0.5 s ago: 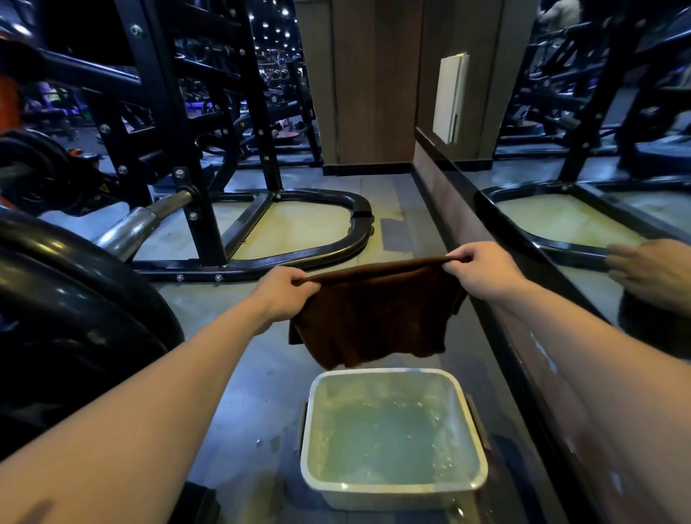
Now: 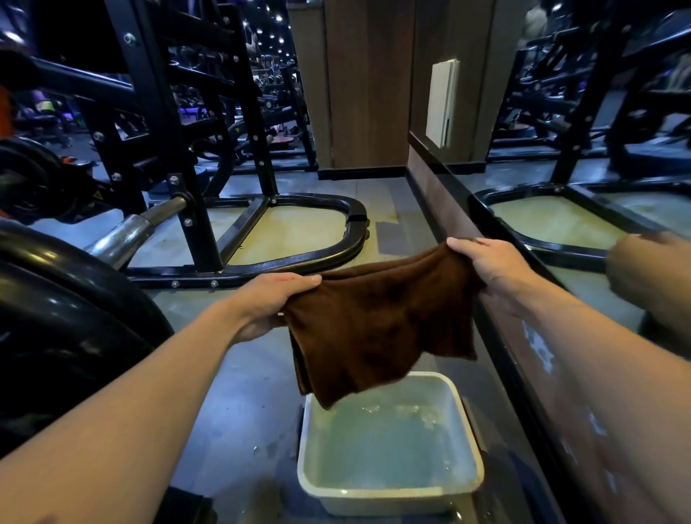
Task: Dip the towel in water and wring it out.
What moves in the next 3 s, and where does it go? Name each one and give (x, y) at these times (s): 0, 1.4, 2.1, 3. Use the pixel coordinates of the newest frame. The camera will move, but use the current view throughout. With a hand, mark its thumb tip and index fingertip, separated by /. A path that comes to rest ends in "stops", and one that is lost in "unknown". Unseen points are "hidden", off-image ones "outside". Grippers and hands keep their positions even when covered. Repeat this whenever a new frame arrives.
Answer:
brown towel: (378, 321) (375, 308) (373, 355) (421, 510)
left hand: (320, 277)/(321, 292) (342, 281)/(343, 288) (344, 311)/(351, 322) (417, 497)/(388, 477)
right hand: (446, 239)/(443, 253) (390, 264)/(388, 265) (391, 320)/(387, 327) (408, 442)/(397, 433)

